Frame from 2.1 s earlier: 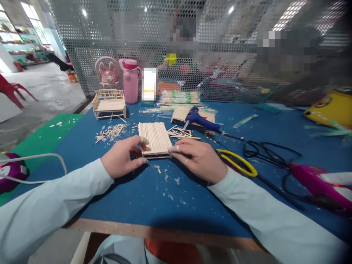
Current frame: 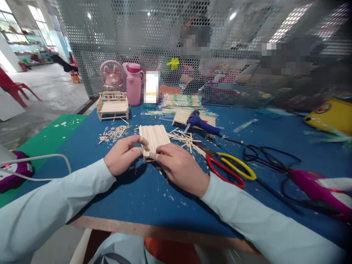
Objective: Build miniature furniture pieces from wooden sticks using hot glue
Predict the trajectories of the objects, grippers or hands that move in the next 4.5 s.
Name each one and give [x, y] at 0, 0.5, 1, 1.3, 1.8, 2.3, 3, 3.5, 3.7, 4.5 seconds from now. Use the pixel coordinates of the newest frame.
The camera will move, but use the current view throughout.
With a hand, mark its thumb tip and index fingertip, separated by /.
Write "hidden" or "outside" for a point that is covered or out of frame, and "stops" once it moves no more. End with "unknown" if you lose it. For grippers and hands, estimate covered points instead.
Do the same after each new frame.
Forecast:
miniature wooden stick platform: [155, 139] [157, 142] [155, 143] [163, 169] [162, 159] [163, 158] [151, 150] [152, 150] [150, 147] [133, 121]
left hand: [142, 151]/[150, 148] [148, 143]/[140, 134] [142, 145]/[151, 138] [147, 160]/[158, 139] [135, 126]/[134, 135] [158, 177]/[158, 161] [121, 139]/[129, 128] [149, 154]/[136, 165] [146, 148]/[136, 156] [124, 122]/[119, 132]
right hand: [157, 160]/[153, 161] [188, 135]/[186, 116] [191, 129]/[191, 119] [178, 139]/[167, 144] [171, 153]/[174, 152] [189, 143]/[181, 137] [192, 149]/[180, 135] [178, 144]/[175, 142] [195, 138]/[193, 136] [191, 147]/[191, 146]

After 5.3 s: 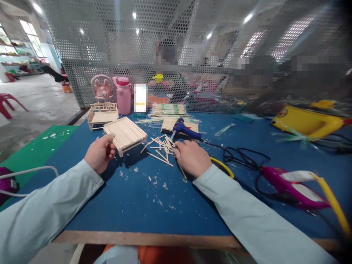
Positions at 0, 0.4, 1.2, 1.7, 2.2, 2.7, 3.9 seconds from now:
miniature wooden stick platform: [125, 134] [126, 135] [121, 131] [115, 125] [119, 128] [120, 129] [136, 143]
thin wooden stick: hidden hidden hidden hidden hidden [165, 152] [173, 142]
red and yellow scissors: [217, 164] [196, 161] [202, 161] [204, 160] [208, 160] stops
left hand: [116, 135]/[112, 143] [116, 136]/[113, 144] [110, 133]/[106, 140] [104, 129]/[101, 136] [109, 131]/[104, 138] [109, 132]/[106, 139] [124, 142]/[118, 150]
right hand: [174, 150]/[176, 150] [199, 165]/[195, 157] [148, 157]/[152, 144] unknown

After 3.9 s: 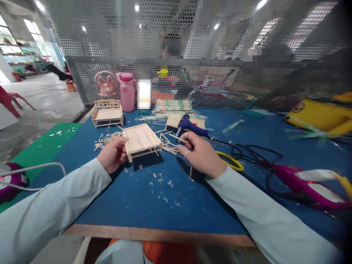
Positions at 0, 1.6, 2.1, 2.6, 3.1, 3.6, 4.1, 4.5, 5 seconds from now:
miniature wooden stick platform: [141, 140] [141, 144] [145, 150] [148, 142] [154, 140] [153, 137] [151, 139] [149, 143] [146, 154]
thin wooden stick: [179, 139] [178, 177] [172, 194] [186, 154] [179, 144] [179, 140] [178, 139] [182, 141] [181, 159]
left hand: [129, 139]/[124, 147] [129, 143]/[133, 147] [132, 146]/[136, 149] [135, 140]/[141, 144] [145, 141]/[142, 150] [141, 143]/[140, 136] [145, 145]/[144, 141] [133, 135]/[147, 137] [141, 144]/[155, 154]
right hand: [180, 145]/[183, 146] [158, 166]/[155, 160] [156, 174]/[148, 167] [167, 144]/[169, 159] [165, 152]/[168, 155] [169, 150]/[168, 151] [168, 151]/[166, 150] [164, 147]/[165, 152] [158, 165]/[157, 171]

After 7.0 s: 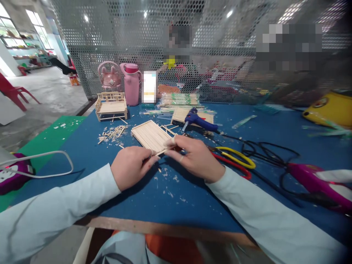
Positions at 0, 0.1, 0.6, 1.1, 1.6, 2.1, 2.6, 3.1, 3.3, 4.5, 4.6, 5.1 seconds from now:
thin wooden stick: [161, 153] [163, 149] [166, 147] [163, 147] [161, 148] [161, 152] [176, 147] [162, 148] stops
left hand: [158, 158]/[152, 161] [158, 155]/[153, 157] [159, 151]/[151, 156] [161, 157]/[152, 149] [152, 156]/[149, 157] [159, 158]/[157, 148] [163, 163]/[161, 168] [149, 155]/[149, 157] [151, 153]/[151, 155] [152, 155]/[152, 156] stops
right hand: [167, 150]/[165, 150] [170, 145]/[169, 145] [180, 143]/[174, 138] [171, 143]/[169, 145] [170, 143]/[168, 144] [165, 150]/[160, 154] [185, 134]/[171, 125] [176, 141]/[171, 143] [175, 143]/[169, 144] [171, 144]/[168, 147] [171, 143]/[169, 146] [170, 146]/[171, 149]

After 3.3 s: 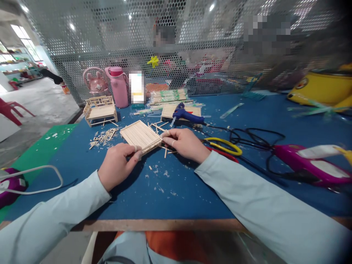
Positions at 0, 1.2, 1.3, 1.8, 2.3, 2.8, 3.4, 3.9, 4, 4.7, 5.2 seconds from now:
thin wooden stick: [152, 145] [152, 146] [152, 145] [152, 146] [151, 147] [151, 146] [124, 137] [157, 184] [152, 184] [156, 158] [169, 185]
dark blue-handled cutting pliers: hidden hidden hidden hidden hidden hidden hidden hidden [226, 162] [205, 159] [178, 155]
left hand: [140, 152]/[142, 154] [142, 154]/[144, 155] [143, 154]/[144, 155] [143, 155]/[144, 154] [142, 158]/[144, 150] [141, 154]/[145, 149] [118, 128]/[120, 131] [177, 163]/[171, 175] [172, 162]/[167, 172] [164, 159]/[162, 168] [173, 189]/[170, 198]
right hand: [164, 139]/[160, 141] [160, 141]/[159, 144] [160, 140]/[159, 143] [160, 143]/[162, 146] [160, 142]/[164, 146] [161, 141]/[162, 144] [168, 135]/[164, 124] unknown

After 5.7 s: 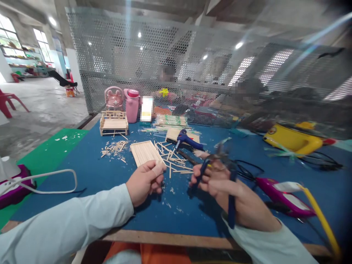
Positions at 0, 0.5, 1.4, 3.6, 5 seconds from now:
thin wooden stick: [163, 166] [164, 166] [166, 170] [173, 183] [150, 172]
dark blue-handled cutting pliers: [219, 169] [182, 176] [182, 179] hidden [217, 171]
left hand: [168, 163]/[165, 170] [171, 166]/[165, 177] [171, 172]/[163, 186] [170, 188]/[179, 184] [141, 178]/[139, 169]
right hand: [207, 174]/[195, 156] [187, 190]/[170, 168] [190, 190]/[171, 170] unknown

